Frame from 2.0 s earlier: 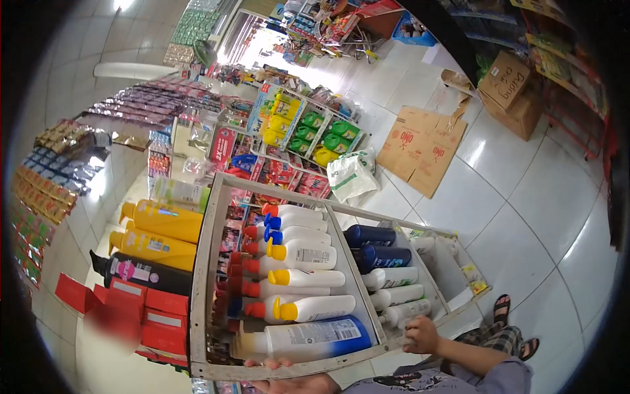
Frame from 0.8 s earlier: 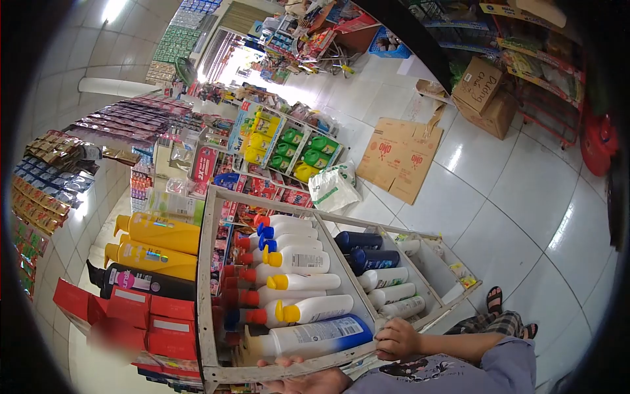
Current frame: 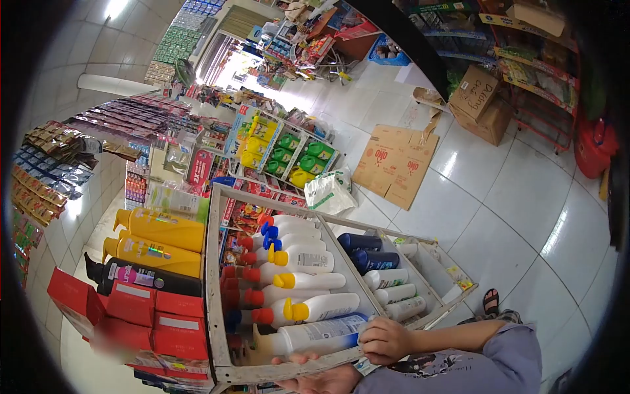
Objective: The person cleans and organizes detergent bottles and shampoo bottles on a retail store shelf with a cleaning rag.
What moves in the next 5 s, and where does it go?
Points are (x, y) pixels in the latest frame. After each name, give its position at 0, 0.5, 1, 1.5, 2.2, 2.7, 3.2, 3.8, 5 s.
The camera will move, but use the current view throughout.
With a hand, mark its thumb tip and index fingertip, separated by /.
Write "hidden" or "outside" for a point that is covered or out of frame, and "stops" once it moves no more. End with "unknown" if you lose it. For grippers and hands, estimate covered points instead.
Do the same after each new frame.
left hand: (301, 378)/(281, 368) (308, 372)/(290, 369) (317, 367)/(302, 367) (308, 361)/(297, 361) (287, 388)/(277, 352) (291, 391)/(275, 353) (294, 388)/(277, 349) (297, 385)/(278, 349) (300, 387)/(277, 354)
right hand: (367, 352)/(367, 348) (392, 330)/(390, 326) (397, 344)/(397, 330) (375, 355)/(373, 347) (374, 350)/(372, 345) (407, 321)/(404, 318) (393, 337)/(389, 332) (380, 340)/(376, 337) (398, 318)/(397, 315)

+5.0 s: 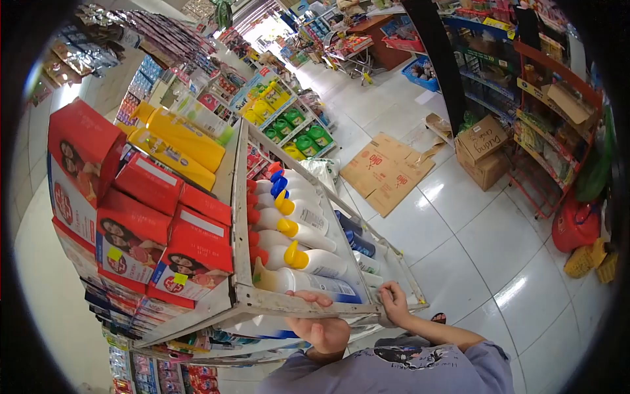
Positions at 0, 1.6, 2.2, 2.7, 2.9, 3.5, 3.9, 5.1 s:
grey cleaning rag: hidden hidden (548, 294) (321, 334) (343, 335) (300, 322) (258, 311) (361, 311)

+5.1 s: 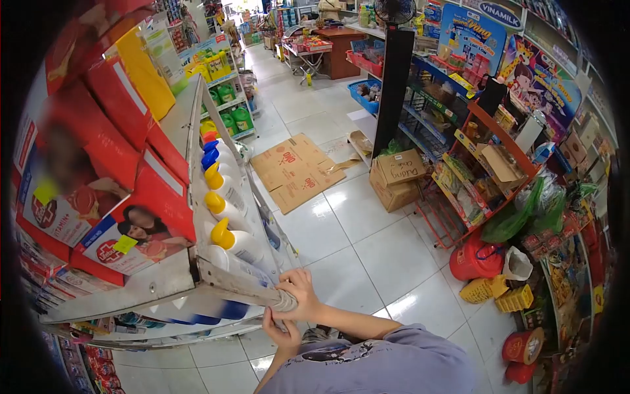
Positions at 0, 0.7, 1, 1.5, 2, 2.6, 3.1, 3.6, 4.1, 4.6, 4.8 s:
grey cleaning rag: (285, 300) (303, 301) (313, 293) (291, 299) (303, 306) (299, 304) (295, 302) (297, 301) (304, 302) stops
left hand: (285, 316)/(267, 309) (301, 325)/(299, 313) (299, 326)/(299, 313) (275, 301)/(224, 300) (270, 298)/(231, 300) (269, 299)/(230, 300) (270, 301)/(228, 303) stops
right hand: (275, 312)/(278, 287) (300, 310)/(299, 296) (313, 289)/(314, 279) (286, 307)/(292, 296) (302, 316)/(301, 310) (289, 315)/(301, 301) (285, 313)/(294, 291) (289, 311)/(297, 291) (298, 312)/(302, 293) (304, 312)/(304, 295) (303, 310)/(303, 295)

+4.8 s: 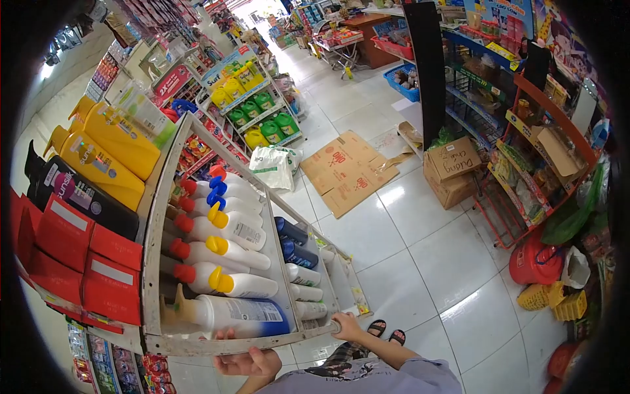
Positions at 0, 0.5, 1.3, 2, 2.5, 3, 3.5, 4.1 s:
grey cleaning rag: (336, 325) (313, 331) (329, 327) (319, 329) (315, 331) (330, 326) (304, 333) (333, 324)
left hand: (250, 351)/(208, 350) (244, 350)/(207, 353) (251, 350)/(211, 351) (253, 349)/(219, 350) (255, 348)/(222, 353) stops
right hand: (332, 334)/(333, 319) (312, 342)/(313, 324) (326, 336)/(325, 317) (315, 338)/(320, 321) (306, 341)/(311, 320) (328, 335)/(327, 316) (298, 342)/(303, 322) (329, 335)/(330, 316)

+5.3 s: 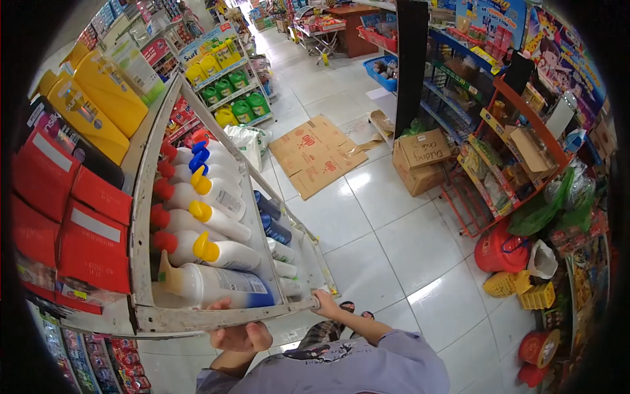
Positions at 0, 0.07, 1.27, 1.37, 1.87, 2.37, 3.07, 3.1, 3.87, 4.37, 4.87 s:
grey cleaning rag: (315, 301) (311, 301) (293, 304) (295, 302) (305, 302) (314, 302) (309, 315) (313, 314) (154, 330) (279, 319) (177, 323)
left hand: (247, 323)/(218, 326) (247, 326)/(217, 329) (251, 318)/(222, 324) (249, 320)/(220, 326) (245, 321)/(219, 324) (238, 315)/(195, 328) (241, 315)/(201, 304) (240, 319)/(200, 306) (184, 382)/(157, 349) (252, 353)/(192, 320) (252, 358)/(189, 311)
right hand: (311, 309)/(312, 294) (308, 310)/(311, 294) (286, 317)/(287, 292) (289, 316)/(291, 292) (298, 311)/(304, 293) (308, 309)/(313, 294) (295, 326)/(308, 302) (292, 326)/(307, 301) (144, 334)/(133, 310) (270, 329)/(276, 317) (177, 344)/(172, 323)

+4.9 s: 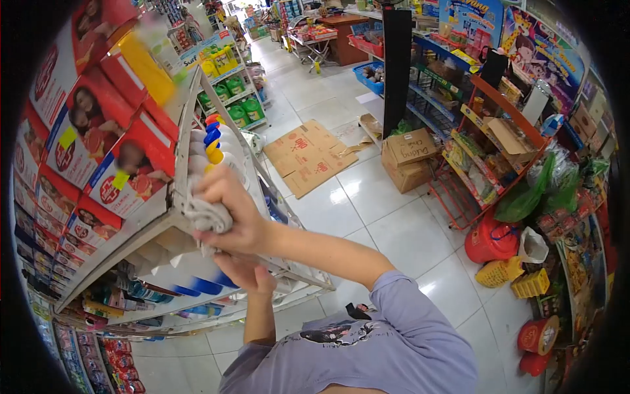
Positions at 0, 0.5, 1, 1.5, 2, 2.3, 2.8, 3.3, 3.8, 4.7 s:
grey cleaning rag: (205, 213) (271, 250) (272, 232) (260, 185) (252, 139) (250, 130) (256, 148) (271, 202) (290, 242) (225, 238)
left hand: (261, 269)/(205, 237) (256, 279)/(201, 246) (247, 286)/(202, 253) (244, 248)/(203, 261) (242, 244)/(210, 264) (236, 231)/(203, 265) (238, 229)/(205, 266) (238, 242)/(211, 261) (241, 245)/(209, 249) (246, 268)/(224, 258)
right hand: (197, 239)/(201, 209) (267, 261)/(269, 249) (266, 238)/(271, 230) (259, 191)/(261, 177) (248, 139)/(254, 138) (246, 128)/(251, 127) (252, 147)/(256, 149) (267, 203)/(270, 205) (287, 247)/(277, 244) (225, 261)/(226, 220)

